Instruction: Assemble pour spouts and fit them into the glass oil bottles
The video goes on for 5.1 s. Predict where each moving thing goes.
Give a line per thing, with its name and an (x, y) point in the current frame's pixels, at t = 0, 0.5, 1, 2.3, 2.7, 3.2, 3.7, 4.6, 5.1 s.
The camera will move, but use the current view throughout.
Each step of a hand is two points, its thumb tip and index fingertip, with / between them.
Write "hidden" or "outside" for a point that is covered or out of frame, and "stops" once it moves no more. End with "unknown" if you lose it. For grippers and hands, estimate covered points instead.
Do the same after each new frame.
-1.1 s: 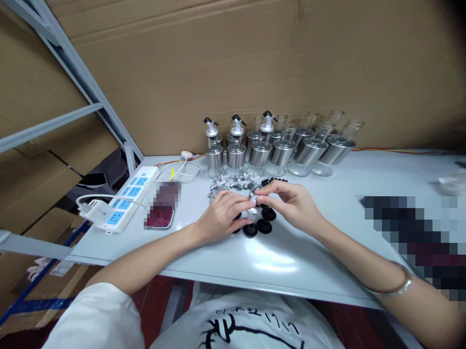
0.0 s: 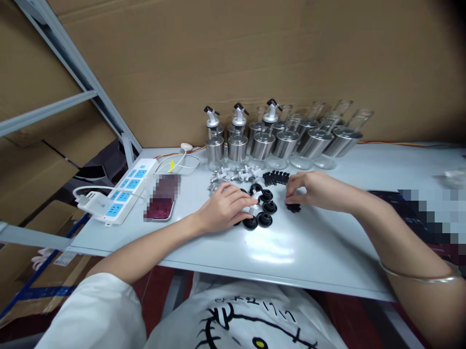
right hand: (285, 200)/(287, 203) (283, 201)/(290, 202) (286, 200)/(289, 203) (272, 199)/(272, 197) (264, 201)/(270, 194) (265, 199)/(262, 190) (265, 202)/(265, 196) (270, 194)/(254, 190) (268, 198)/(257, 191)

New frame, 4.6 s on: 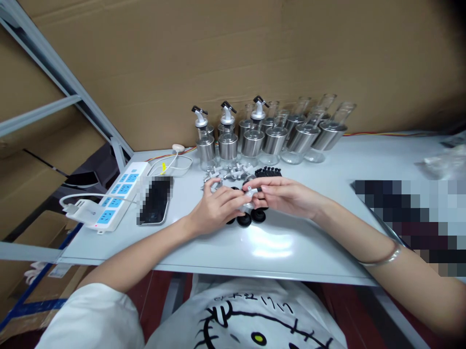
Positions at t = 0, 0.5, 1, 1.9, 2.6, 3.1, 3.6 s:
silver pour spout body: (249, 201) (248, 201) (260, 177) (261, 173) (256, 173) (257, 173) (264, 174)
round black stopper: (244, 220) (244, 220) (245, 219) (241, 211) (234, 189) (240, 177) (247, 180)
left hand: (244, 211)/(251, 199) (245, 213)/(253, 198) (247, 220)/(248, 215) (243, 207)/(242, 209) (234, 182)/(230, 187) (237, 172)/(232, 180) (244, 175)/(237, 184)
right hand: (260, 190)/(245, 188) (258, 194)/(247, 188) (269, 168)/(265, 168) (269, 166)/(266, 165) (263, 176)/(264, 169) (265, 175)/(262, 167) (274, 174)/(270, 166)

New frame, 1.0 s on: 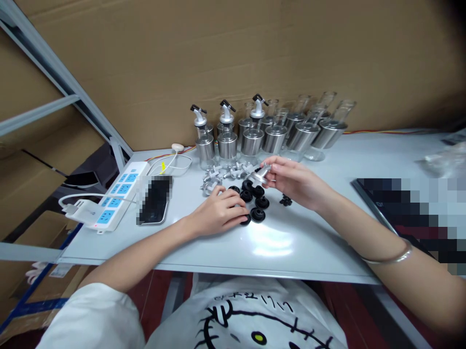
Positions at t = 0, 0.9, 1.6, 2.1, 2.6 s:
round black stopper: (245, 218) (241, 210) (234, 188) (239, 177) (246, 179)
left hand: (246, 219)/(248, 214) (243, 207)/(242, 208) (233, 181)/(229, 187) (237, 171)/(232, 180) (243, 175)/(237, 184)
right hand: (268, 167)/(265, 167) (268, 165)/(266, 164) (262, 175)/(263, 168) (264, 175)/(262, 166) (274, 172)/(270, 165)

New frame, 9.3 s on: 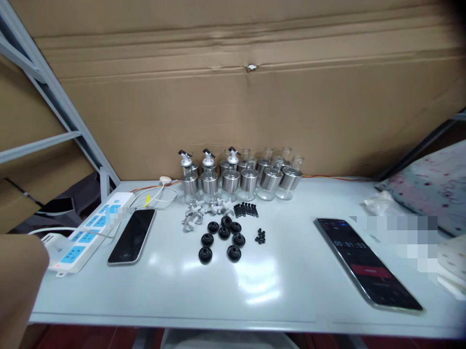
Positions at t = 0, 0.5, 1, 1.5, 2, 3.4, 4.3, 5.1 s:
silver pour spout body: hidden hidden (226, 197) (226, 208) (227, 207) (225, 211) stops
round black stopper: hidden hidden (226, 206) (226, 213) (227, 212) (226, 217) stops

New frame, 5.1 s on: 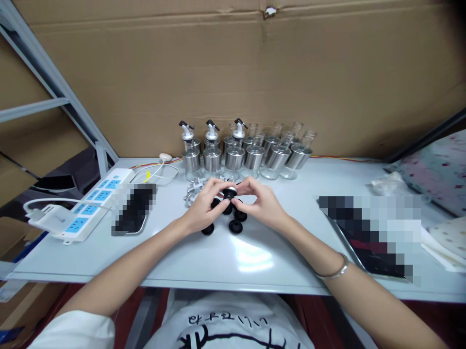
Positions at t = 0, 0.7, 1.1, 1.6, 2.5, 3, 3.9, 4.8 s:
silver pour spout body: (229, 188) (221, 190) (231, 202) (235, 194) (235, 192) (231, 194) (232, 200) (233, 201)
round black stopper: (229, 193) (222, 195) (224, 201) (227, 208) (228, 207) (223, 204) (226, 213) (226, 211)
black spout flip lever: hidden (258, 188) (260, 190) (242, 183) (237, 184) (237, 186) (236, 194) (238, 193)
left hand: (229, 199)/(236, 186) (225, 199)/(230, 190) (230, 213)/(240, 208) (229, 208)/(240, 203) (232, 207)/(239, 201) (224, 204)/(232, 202) (225, 212)/(233, 207) (227, 211)/(233, 207)
right hand: (233, 201)/(237, 194) (259, 182)/(251, 182) (265, 192)/(264, 195) (245, 185)/(252, 186) (239, 194)/(247, 192) (238, 195)/(241, 196) (238, 203)/(231, 199) (240, 206)/(229, 200)

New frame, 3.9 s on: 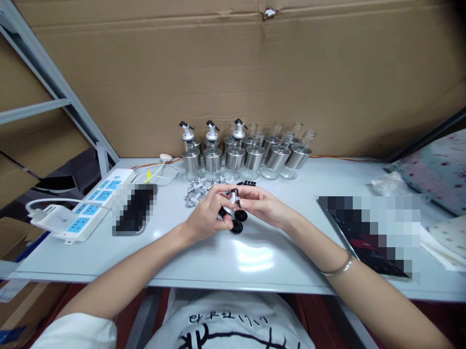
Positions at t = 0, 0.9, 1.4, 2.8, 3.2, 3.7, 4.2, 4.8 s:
silver pour spout body: (232, 200) (233, 201) (231, 204) (238, 199) (265, 141) (263, 138) (275, 161) (275, 173)
round black stopper: (226, 212) (226, 211) (225, 212) (234, 208) hidden hidden hidden (274, 180)
black spout flip lever: (236, 194) (238, 193) (235, 194) (239, 187) (265, 129) (262, 131) (273, 147) (271, 160)
glass oil bottle with steel sleeve: (254, 157) (254, 157) (254, 157) (254, 157) (254, 157) (255, 153) (246, 206) (248, 218)
left hand: (225, 211)/(233, 207) (227, 211)/(233, 207) (228, 212)/(224, 211) (234, 207)/(238, 203) (231, 208)/(238, 207) (228, 203)/(236, 200) (252, 244)/(237, 179) (251, 256)/(260, 216)
right hand: (238, 203)/(231, 199) (240, 205)/(229, 200) (238, 204)/(227, 199) (242, 193)/(237, 194) (265, 130)/(260, 140) (260, 133)/(259, 137) (283, 139)/(270, 160) (279, 150)/(267, 172)

